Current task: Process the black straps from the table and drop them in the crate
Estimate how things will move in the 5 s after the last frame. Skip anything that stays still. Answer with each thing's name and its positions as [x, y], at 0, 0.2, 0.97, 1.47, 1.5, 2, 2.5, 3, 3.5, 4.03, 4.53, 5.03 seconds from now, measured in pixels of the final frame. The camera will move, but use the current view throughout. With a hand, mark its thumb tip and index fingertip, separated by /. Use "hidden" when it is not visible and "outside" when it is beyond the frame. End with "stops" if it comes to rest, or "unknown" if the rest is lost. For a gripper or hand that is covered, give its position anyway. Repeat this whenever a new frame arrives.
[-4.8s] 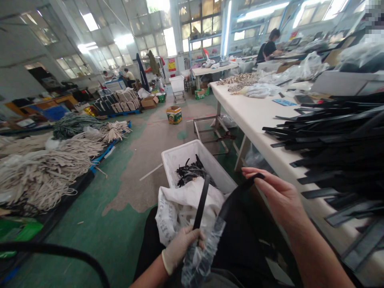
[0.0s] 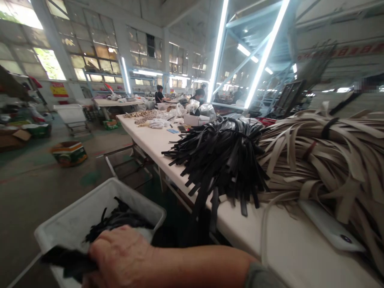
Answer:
bunch of black straps: [75, 262] [107, 279] outside outside outside outside [147, 259] [137, 277] [118, 283] [69, 283] [128, 269] outside
right hand: [84, 283]/[95, 268] [94, 266]/[96, 272] outside outside outside outside [139, 268]/[144, 284] outside outside outside outside outside

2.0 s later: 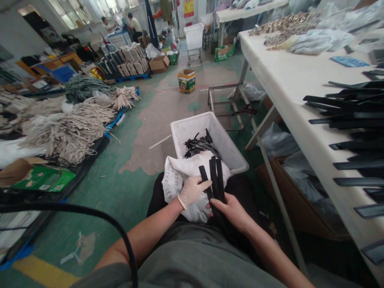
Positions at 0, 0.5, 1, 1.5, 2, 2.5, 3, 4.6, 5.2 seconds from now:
bunch of black straps: [218, 196] [239, 191] [228, 194] [218, 186] [204, 165] [231, 187] [218, 207] hidden hidden
black strap: hidden hidden hidden hidden hidden [216, 188] [204, 214] hidden hidden
clear plastic sleeve: hidden hidden hidden [202, 196] [197, 188] [120, 171] [161, 182] hidden hidden
left hand: [212, 181]/[211, 187] [204, 195]/[201, 192] [199, 188]/[196, 197] [206, 201]/[204, 201] [202, 196]/[206, 204] [89, 136]/[96, 137] [172, 176]/[176, 179] unknown
right hand: [209, 198]/[210, 201] [231, 190]/[230, 201] [221, 195]/[217, 201] [209, 187]/[206, 192] [198, 176]/[197, 177] [221, 193]/[225, 209] [208, 220]/[216, 228] unknown

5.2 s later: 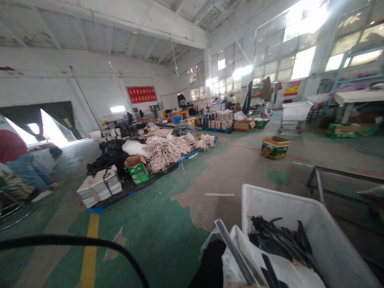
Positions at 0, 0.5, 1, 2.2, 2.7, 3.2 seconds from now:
clear plastic sleeve: hidden [239, 258] [242, 262] hidden outside outside

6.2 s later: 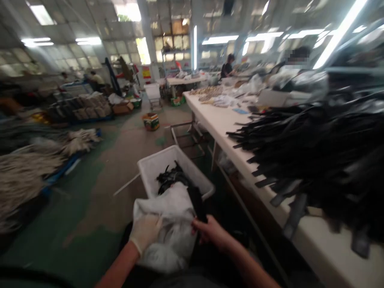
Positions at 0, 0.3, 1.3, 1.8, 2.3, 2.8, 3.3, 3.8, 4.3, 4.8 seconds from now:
bunch of black straps: [199, 212] [190, 217] [171, 207] [189, 218] [185, 239] [183, 239] [182, 239] [183, 237] [182, 228] [187, 225]
right hand: [191, 222]/[193, 230] [183, 228]/[182, 239] [168, 221]/[172, 221] [189, 226]/[186, 238] [180, 251]/[187, 266] [177, 252]/[183, 259] [177, 252]/[183, 258] [179, 250]/[184, 256] [177, 242]/[181, 250] [179, 238]/[184, 247]

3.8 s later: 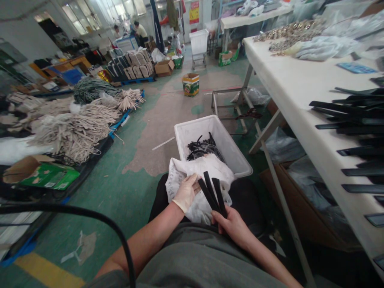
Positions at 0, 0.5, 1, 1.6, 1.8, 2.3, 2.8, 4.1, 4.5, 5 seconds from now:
bunch of black straps: [217, 202] [217, 195] [226, 196] [220, 205] [210, 201] [200, 203] [197, 195] [206, 201] [212, 202] [222, 201]
black strap: hidden hidden [215, 200] [207, 207] [194, 202] [191, 207] [194, 205] [196, 203] [200, 204] [201, 201]
clear plastic sleeve: hidden hidden [197, 183] [183, 184] [150, 165] [137, 204] [154, 188] [158, 184] [161, 183] [167, 183]
left hand: [197, 174]/[196, 177] [206, 186]/[207, 189] [200, 181]/[205, 184] [182, 182]/[190, 184] [162, 183]/[168, 180] [165, 189]/[171, 190] [170, 190]/[178, 189] [175, 186]/[182, 187] [175, 183]/[183, 183] [181, 186]/[188, 186]
right hand: [211, 211]/[214, 216] [211, 204]/[213, 211] [216, 203]/[218, 211] [210, 213]/[216, 225] [198, 206]/[203, 218] [190, 209]/[197, 217] [191, 201]/[196, 209] [196, 203]/[203, 213] [202, 204]/[209, 215] [213, 202]/[206, 192]

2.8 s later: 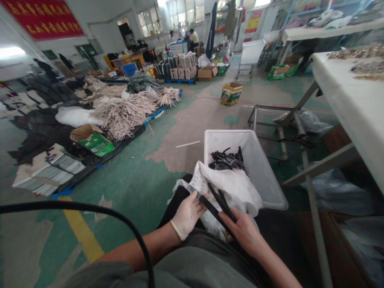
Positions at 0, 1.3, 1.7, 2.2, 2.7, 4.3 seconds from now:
bunch of black straps: [226, 208] [235, 219] [243, 222] [258, 226] [262, 216] [358, 220]
black strap: [217, 216] [220, 215] [225, 218] [228, 216] [229, 224] [267, 233]
clear plastic sleeve: [182, 184] [187, 181] [190, 182] [197, 184] [210, 208] [247, 242]
left hand: [197, 192]/[205, 194] [204, 190]/[210, 193] [205, 187]/[211, 189] [211, 193]/[218, 195] [205, 187]/[215, 198] [253, 249]/[248, 258]
right hand: [219, 211]/[220, 221] [224, 216]/[228, 229] [231, 220]/[236, 234] [246, 223]/[238, 209] [246, 220]/[241, 222] [311, 212]/[292, 207]

